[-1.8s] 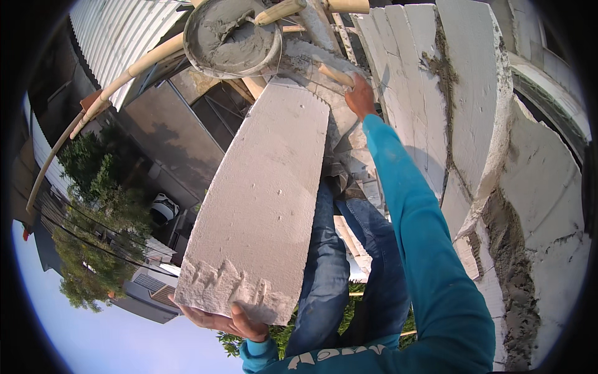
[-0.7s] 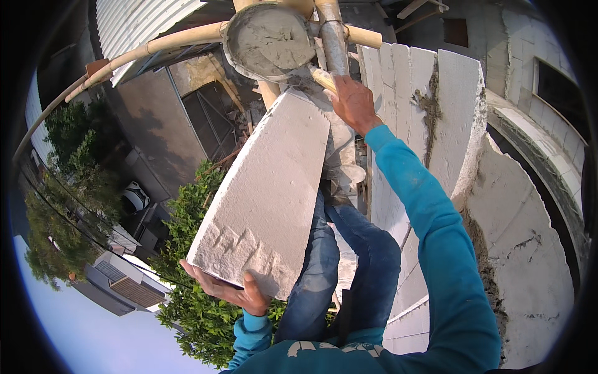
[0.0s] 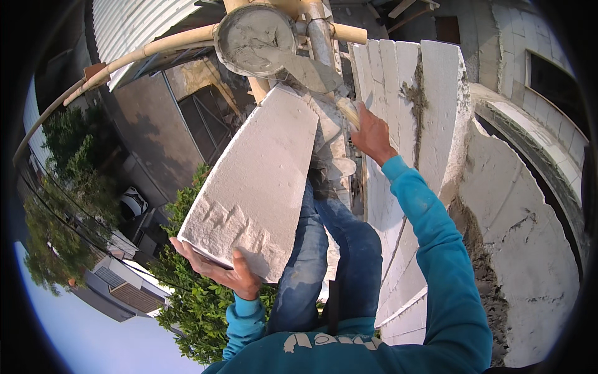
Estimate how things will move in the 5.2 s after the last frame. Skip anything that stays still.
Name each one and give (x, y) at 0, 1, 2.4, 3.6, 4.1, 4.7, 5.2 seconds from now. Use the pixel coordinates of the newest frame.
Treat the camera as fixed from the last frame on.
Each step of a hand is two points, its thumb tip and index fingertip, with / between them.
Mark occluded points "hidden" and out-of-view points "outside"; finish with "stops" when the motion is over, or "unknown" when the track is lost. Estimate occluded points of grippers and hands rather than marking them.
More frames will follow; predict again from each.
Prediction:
white aerated concrete block: (258, 180) (264, 186) (385, 257) (362, 297) (360, 282) (352, 292) (358, 286)
masonry trowel with wooden handle: (313, 75) (361, 117) (367, 239) (267, 247) (290, 272) (283, 323) (322, 285)
right hand: (349, 125)/(353, 101) (370, 163)/(372, 153) (341, 273)/(347, 268) (255, 262)/(251, 259) (292, 294)/(287, 294) (317, 327)/(311, 327) (318, 304)/(315, 303)

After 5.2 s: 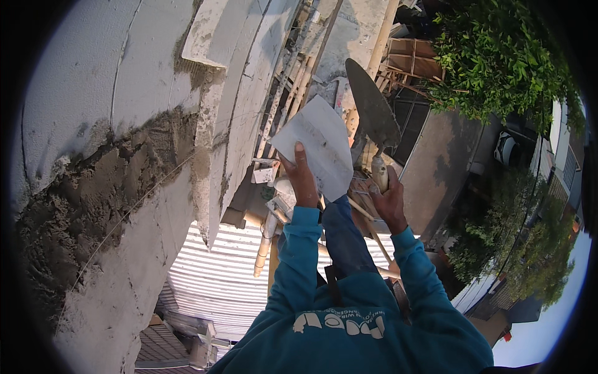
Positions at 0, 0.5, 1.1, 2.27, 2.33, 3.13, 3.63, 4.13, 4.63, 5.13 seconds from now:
white aerated concrete block: (318, 146) (301, 149) (297, 148) (284, 160) (281, 161) (293, 149) (309, 147) (316, 145) stops
masonry trowel with wooden handle: (376, 112) (242, 83) (234, 49) (231, 81) (230, 82) (370, 85) (365, 152) (460, 124) (341, 152) (355, 135)
left hand: (299, 143)/(281, 141) (293, 152)/(279, 148) (302, 151)/(282, 146) (283, 170)/(276, 166) (279, 174)/(273, 170) (285, 166)/(271, 163) (290, 151)/(279, 145) (299, 143)/(287, 137) (299, 144)/(284, 137) (296, 145)/(282, 140)
right hand: (367, 182)/(376, 170) (295, 70)/(284, 54) (272, 17)/(265, 9) (256, 108)/(254, 94) (250, 105)/(249, 91) (376, 128)/(384, 117) (382, 198)/(389, 182) (386, 185)/(389, 174) (383, 184)/(386, 173) (380, 177)/(384, 164)

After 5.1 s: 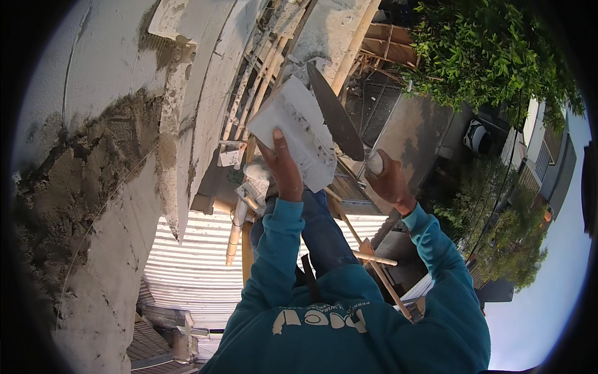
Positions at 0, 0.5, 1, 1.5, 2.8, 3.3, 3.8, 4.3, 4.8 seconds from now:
white aerated concrete block: (296, 131) (290, 135) (291, 140) (290, 134) (292, 135) (289, 134) stops
masonry trowel with wooden handle: (338, 120) (458, 89) (312, 88) (323, 100) (370, 119) (326, 108) (435, 131) (330, 132) (370, 86)
left hand: (277, 131)/(258, 125) (270, 136)/(255, 126) (271, 135)/(256, 127) (270, 135)/(256, 127) (269, 133)/(257, 125) (266, 137)/(252, 129) stops
right hand: (365, 165)/(369, 152) (351, 156)/(360, 147) (338, 153)/(350, 133) (347, 156)/(360, 142) (361, 178)/(371, 162) (352, 164)/(363, 150) (354, 178)/(362, 164) (359, 179)/(369, 161) (349, 156)/(359, 142)

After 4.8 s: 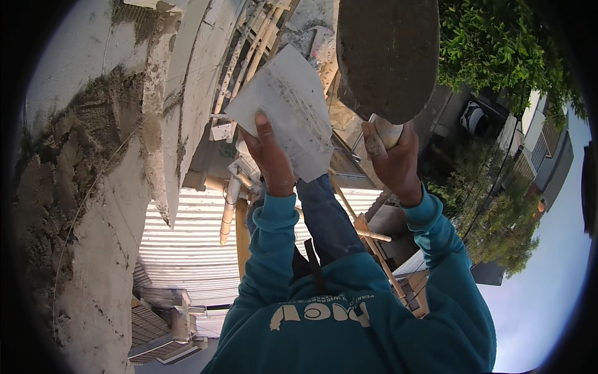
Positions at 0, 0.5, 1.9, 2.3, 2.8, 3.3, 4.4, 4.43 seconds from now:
white aerated concrete block: (285, 110) (284, 118) (283, 116) (281, 112) (271, 116) (261, 129) (296, 51) (296, 51)
masonry trowel with wooden handle: (388, 58) (295, 46) (291, 77) (307, 87) (341, 86) (323, 88) (364, 30) (364, 29)
left hand: (257, 113)/(246, 101) (260, 113)/(247, 103) (258, 116)/(245, 105) (254, 119)/(242, 105) (253, 134)/(224, 133) (237, 161)/(208, 155) (249, 66)/(246, 64) (248, 66)/(245, 65)
right hand: (359, 136)/(371, 121) (327, 116)/(342, 98) (338, 130)/(352, 112) (333, 135)/(351, 119) (338, 132)/(347, 130) (306, 106)/(298, 111) (337, 44)/(342, 43) (336, 44)/(342, 43)

